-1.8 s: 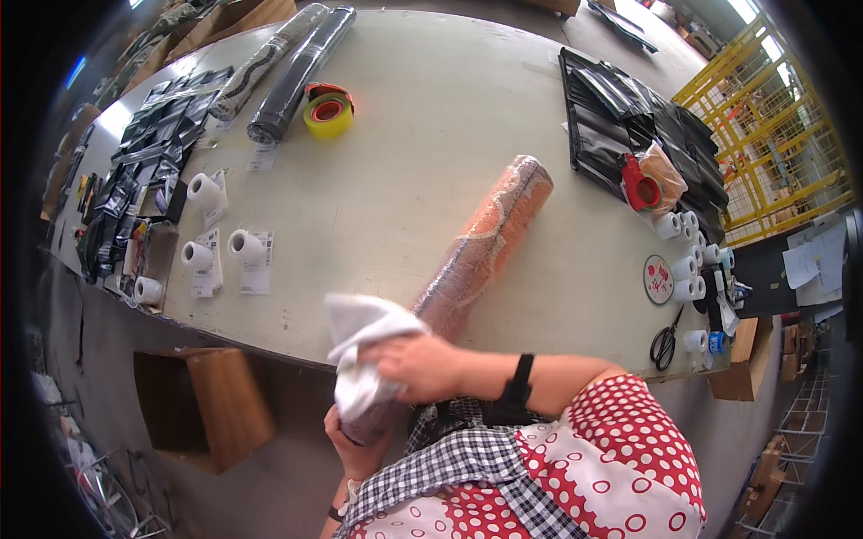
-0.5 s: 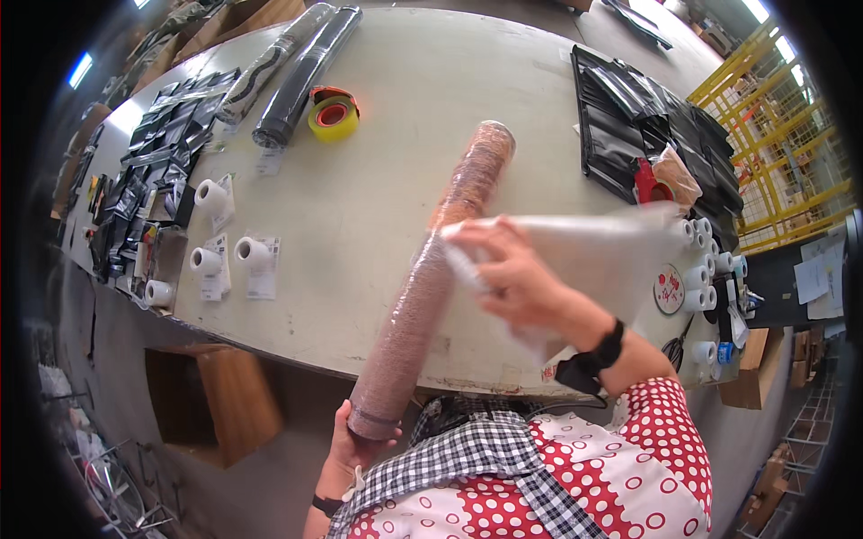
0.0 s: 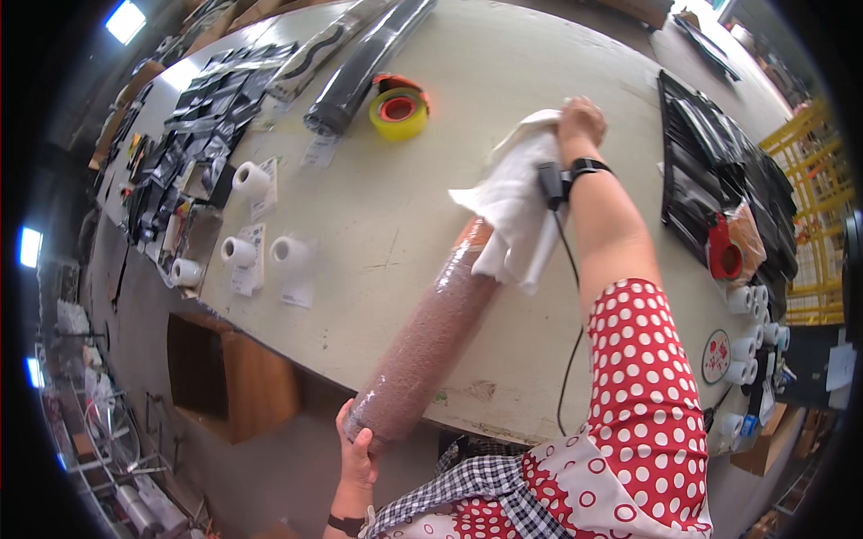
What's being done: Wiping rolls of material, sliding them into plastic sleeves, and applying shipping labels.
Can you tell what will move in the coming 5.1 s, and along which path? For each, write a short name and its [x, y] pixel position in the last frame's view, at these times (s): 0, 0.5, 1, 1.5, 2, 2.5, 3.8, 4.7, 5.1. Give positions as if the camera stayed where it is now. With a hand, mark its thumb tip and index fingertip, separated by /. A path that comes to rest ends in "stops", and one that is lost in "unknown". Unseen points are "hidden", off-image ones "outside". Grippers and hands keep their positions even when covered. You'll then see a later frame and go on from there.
plastic-wrapped pink-orange roll: [461, 290] [459, 297] [473, 275] [515, 314] [442, 270] [412, 297] [524, 235] [515, 218] [496, 233]
white cloth: [516, 199] [513, 192] [398, 449] [443, 425] [442, 383] [450, 156] [626, 424] hidden hidden
left hand: [366, 432]/[352, 403] [385, 424]/[380, 396] [377, 393]/[429, 402] [445, 421]/[486, 403] [385, 423]/[405, 404] [343, 451]/[354, 423] [461, 339]/[463, 282] [457, 368]/[452, 310] [446, 355]/[429, 290]
right hand: [565, 107]/[572, 109] [541, 153]/[550, 142] [426, 449]/[430, 445] [444, 418]/[456, 418] [433, 351]/[427, 328] [476, 137]/[493, 130] [643, 420]/[644, 417] [627, 394]/[632, 391] [557, 485]/[553, 483]

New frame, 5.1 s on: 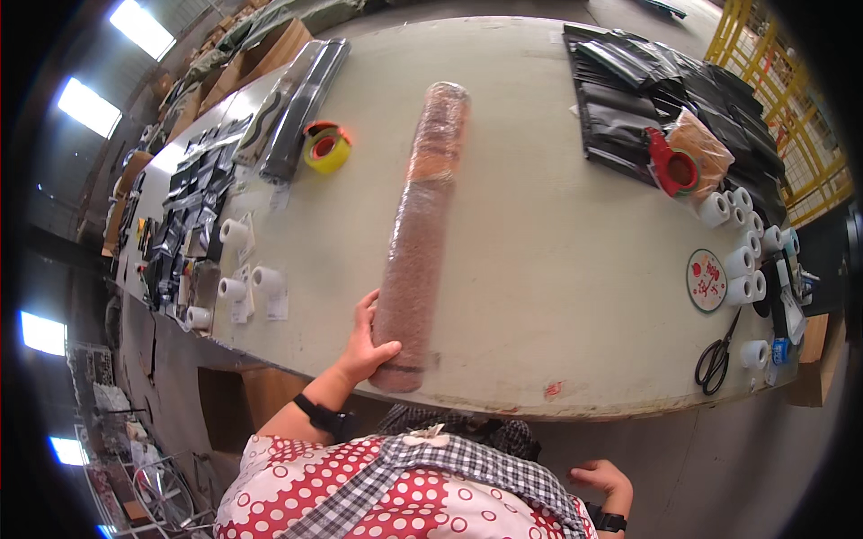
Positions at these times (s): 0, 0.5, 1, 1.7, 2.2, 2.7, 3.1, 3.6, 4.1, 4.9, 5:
plastic-wrapped pink-orange roll: [422, 229] [385, 239] [358, 242] [351, 265] [350, 265] [411, 240] [433, 234] [437, 229] [397, 199] stops
left hand: [398, 345]/[379, 293] [358, 375]/[355, 325] [338, 377]/[342, 326] [330, 376]/[336, 318] [323, 369]/[336, 319] [349, 394]/[351, 353] [308, 377]/[310, 376] [239, 316]/[244, 329] [224, 299]/[223, 289] [190, 295]/[186, 291] [192, 296]/[188, 291]
right hand: [575, 472]/[572, 472] [383, 355]/[406, 316] [354, 351]/[374, 308] [346, 345]/[361, 305] [351, 337]/[357, 302] [405, 330]/[439, 300] [398, 326]/[456, 291] [408, 332]/[459, 290] [334, 318]/[339, 264] [316, 310]/[311, 278] [313, 308]/[308, 277]

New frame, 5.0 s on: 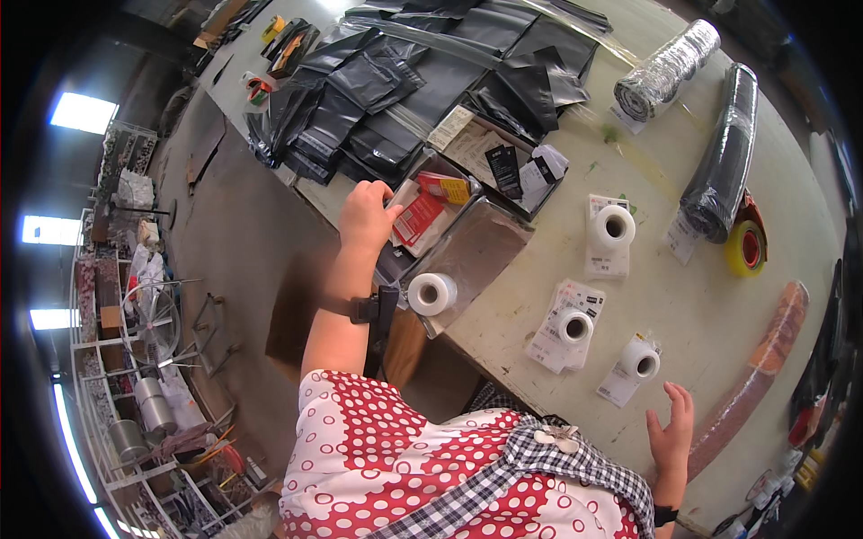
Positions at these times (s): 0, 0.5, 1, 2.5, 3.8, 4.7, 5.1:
left hand: [394, 208]/[387, 195] [431, 237]/[426, 202] [384, 251]/[386, 241] [413, 200]/[420, 195] [367, 266]/[366, 261] [382, 247]/[395, 248] [403, 247]/[413, 249]
right hand: [653, 417]/[669, 385] [657, 409]/[669, 379] [659, 408]/[669, 378] [664, 399]/[674, 368] [638, 441]/[651, 411] [643, 429]/[653, 398] [643, 424]/[653, 391]

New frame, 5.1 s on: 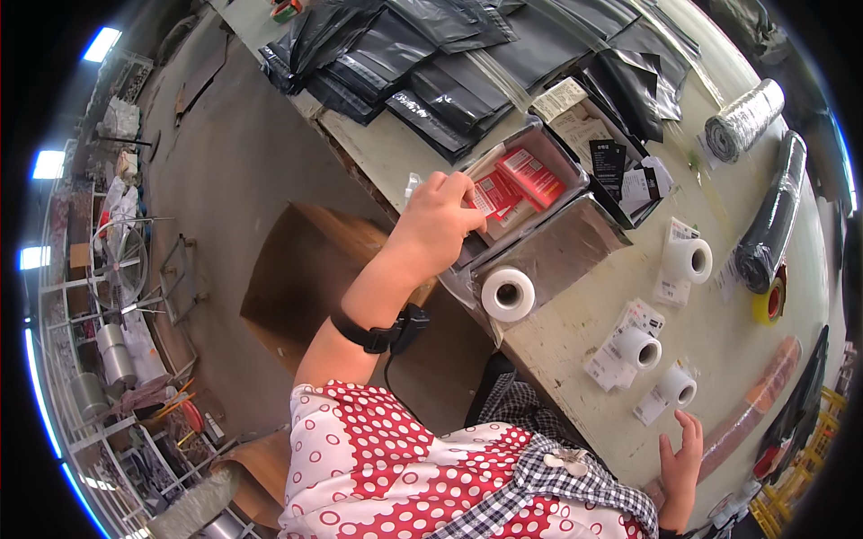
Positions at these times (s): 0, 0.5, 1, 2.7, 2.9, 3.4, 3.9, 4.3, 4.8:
left hand: [467, 226]/[477, 230] [438, 235]/[459, 232] [424, 413]/[440, 411] [250, 415]/[255, 416] [213, 374]/[217, 376] [147, 267]/[149, 265] [143, 251]/[143, 251] [128, 224]/[130, 224] [149, 237]/[149, 234]
right hand: [665, 443]/[679, 414] [658, 442]/[674, 412] [619, 460]/[631, 440] [207, 275]/[212, 269] [239, 244]/[244, 243] [225, 177]/[229, 177] [171, 143]/[175, 141] [171, 129]/[173, 127] [136, 138]/[137, 138]

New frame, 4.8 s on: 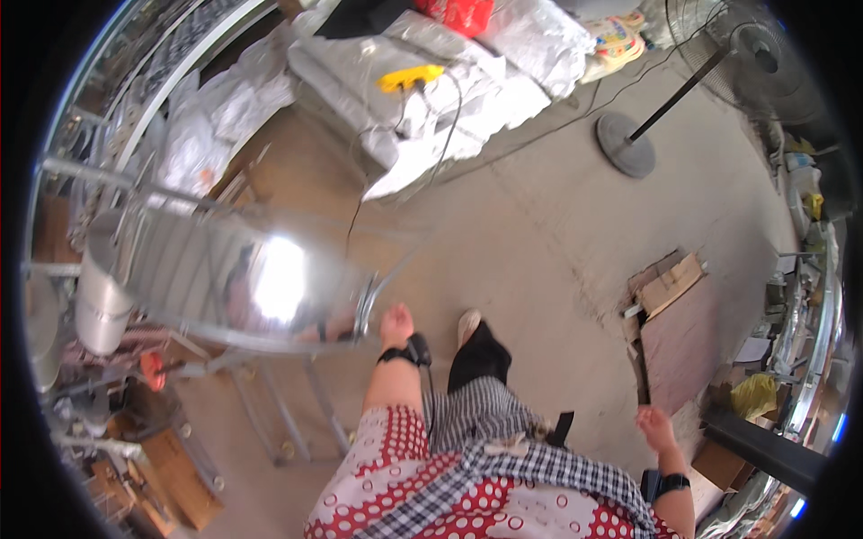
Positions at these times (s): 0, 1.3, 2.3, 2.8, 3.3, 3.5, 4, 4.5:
left hand: [389, 308]/[397, 303] [383, 310]/[385, 312] [441, 297]/[441, 296] [615, 204]/[614, 205] [723, 179]/[725, 181] [790, 227]/[788, 226] [758, 214]/[754, 212] [779, 222]/[777, 221]
right hand: [641, 422]/[641, 414] [630, 401]/[631, 396] [645, 392]/[643, 390] [678, 394]/[672, 395] [708, 374]/[703, 374] [689, 387]/[686, 385] [774, 351]/[771, 354] [788, 324]/[784, 327]

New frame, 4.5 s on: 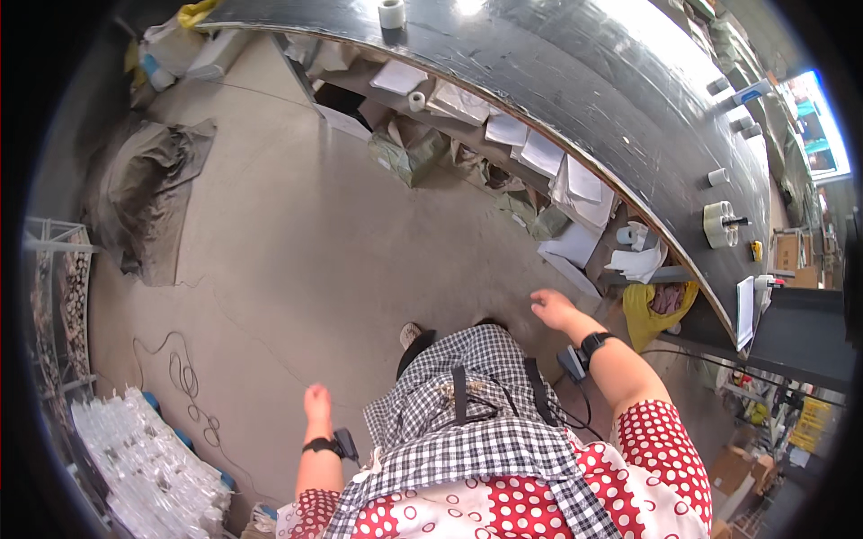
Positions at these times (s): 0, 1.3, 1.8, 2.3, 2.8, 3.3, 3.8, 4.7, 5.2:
small green plastic sack: hidden [454, 150] [454, 150] [458, 150] [450, 153] [454, 151] [470, 149] [488, 147] [482, 152]
left hand: [324, 393]/[326, 393] [462, 278]/[464, 276] [462, 272]/[463, 268] [462, 272]/[463, 268] [463, 268]/[463, 264] [459, 260]/[460, 255] [456, 258]/[458, 254] [450, 259]/[453, 257] [447, 258]/[449, 254]
right hand: [530, 307]/[531, 297] [479, 154]/[482, 146] [489, 151]/[493, 143] [480, 168]/[492, 157] [476, 171]/[492, 153] [484, 163]/[497, 144] [497, 157]/[513, 146] [512, 153]/[525, 141] [507, 159]/[522, 155]

